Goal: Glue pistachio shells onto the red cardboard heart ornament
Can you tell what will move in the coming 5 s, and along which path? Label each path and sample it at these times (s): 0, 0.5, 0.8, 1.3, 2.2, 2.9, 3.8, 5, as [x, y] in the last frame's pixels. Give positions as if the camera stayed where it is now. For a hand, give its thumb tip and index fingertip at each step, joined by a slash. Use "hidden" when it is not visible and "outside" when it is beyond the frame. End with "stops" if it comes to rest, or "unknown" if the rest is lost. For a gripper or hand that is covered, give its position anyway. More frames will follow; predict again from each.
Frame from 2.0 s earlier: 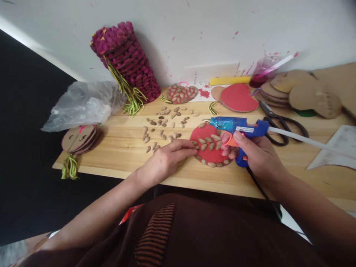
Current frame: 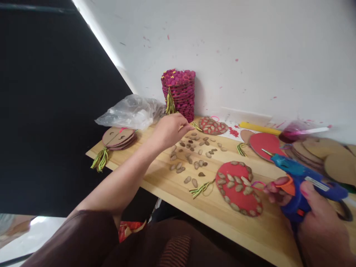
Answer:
blue hot glue gun: [305, 180] [300, 180] [291, 182] [292, 180] [296, 179] [292, 176] [288, 177] [289, 177]
left hand: [194, 127]/[189, 131] [191, 128]/[184, 132] [188, 132]/[193, 133] [196, 136]/[199, 138] [188, 140]/[189, 143] [194, 141]/[189, 145] [187, 141]/[190, 143] [205, 163]/[208, 164]
right hand: [297, 177]/[281, 181] [283, 173]/[282, 190] [278, 181]/[270, 183] [283, 180]/[273, 184] [286, 179]/[273, 182] [284, 179]/[271, 182] [277, 174]/[273, 185] [275, 177]/[269, 181]

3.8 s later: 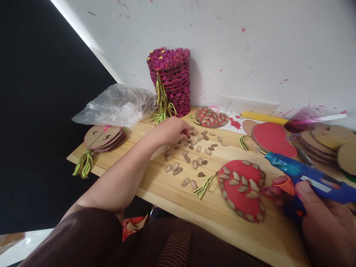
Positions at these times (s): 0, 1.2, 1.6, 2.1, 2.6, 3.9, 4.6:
blue hot glue gun: [309, 179] [306, 177] [306, 179] [303, 177] [303, 177] [301, 174] [301, 174]
left hand: [184, 137]/[187, 139] [205, 161]/[208, 163] [199, 134]/[192, 138] [179, 134]/[184, 137] [183, 134]/[188, 135] [174, 139]/[178, 141] [176, 129]/[180, 131]
right hand: [295, 177]/[287, 188] [289, 178]/[279, 181] [289, 178]/[281, 183] [291, 175]/[284, 185] [288, 174]/[283, 185] [292, 175]/[278, 184] [290, 174]/[279, 184]

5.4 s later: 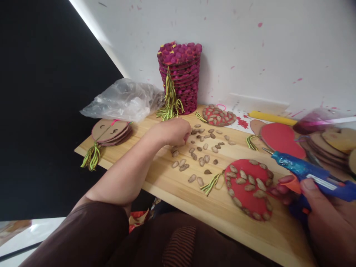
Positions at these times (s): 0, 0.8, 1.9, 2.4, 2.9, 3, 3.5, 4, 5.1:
small dark shell fragment: hidden hidden [198, 141] [190, 138] [145, 194] hidden hidden hidden hidden
left hand: [179, 140]/[183, 144] [200, 147]/[200, 149] [192, 141]/[196, 142] [185, 137]/[189, 139] [145, 195]/[153, 194] [149, 189]/[154, 187] [186, 135]/[187, 137] [190, 130]/[194, 130] [193, 130]/[196, 132]
right hand: [301, 174]/[288, 184] [298, 176]/[286, 182] [298, 178]/[284, 183] [297, 178]/[284, 183] [299, 184]/[286, 187] [298, 184]/[285, 188] [298, 181]/[285, 183] [294, 180]/[288, 188] [294, 180]/[286, 186]

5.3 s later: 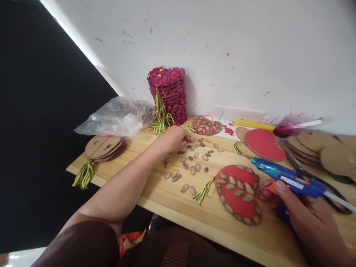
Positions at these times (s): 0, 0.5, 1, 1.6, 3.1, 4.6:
blue hot glue gun: [286, 178] [286, 178] [285, 178] [297, 176] [245, 150] [247, 148]
tan pistachio shell: [187, 141] [200, 132] [200, 132] [208, 140] [225, 165] [224, 166]
left hand: [183, 141]/[187, 142] [198, 133]/[197, 131] [197, 133]/[200, 130] [207, 141]/[204, 138] [224, 165]/[222, 160] [226, 166]/[220, 160]
right hand: [272, 181]/[269, 189] [271, 183]/[267, 194] [272, 184]/[267, 193] [284, 176]/[274, 184] [225, 166]/[224, 161] [226, 167]/[227, 157]

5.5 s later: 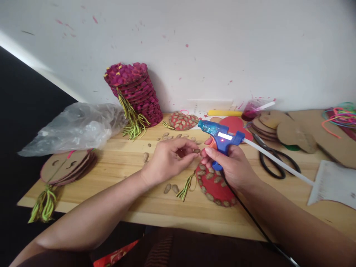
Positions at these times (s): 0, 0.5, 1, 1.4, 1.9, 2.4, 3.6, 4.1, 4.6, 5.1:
blue hot glue gun: [221, 134] [240, 124] [230, 132] [230, 141] [227, 144] [226, 145] [227, 145] [228, 145] [227, 144] [225, 147]
tan pistachio shell: [200, 151] [191, 142] [181, 132] [180, 131] [182, 134] [182, 134] [183, 134] [183, 134] [181, 131] [180, 130]
left hand: [197, 155]/[198, 150] [193, 146]/[188, 140] [182, 134]/[181, 132] [180, 133]/[180, 132] [182, 135]/[181, 132] [182, 136]/[181, 132] [181, 136]/[180, 135] [181, 135]/[180, 133] [180, 134]/[177, 132] [179, 133]/[177, 131]
right hand: [206, 147]/[207, 145] [224, 131]/[223, 135] [219, 140]/[213, 146] [217, 150]/[211, 158] [213, 154]/[215, 167] [212, 156]/[217, 167] [212, 152]/[217, 166] [213, 154]/[218, 167] [212, 153]/[218, 166] [212, 154]/[220, 171]

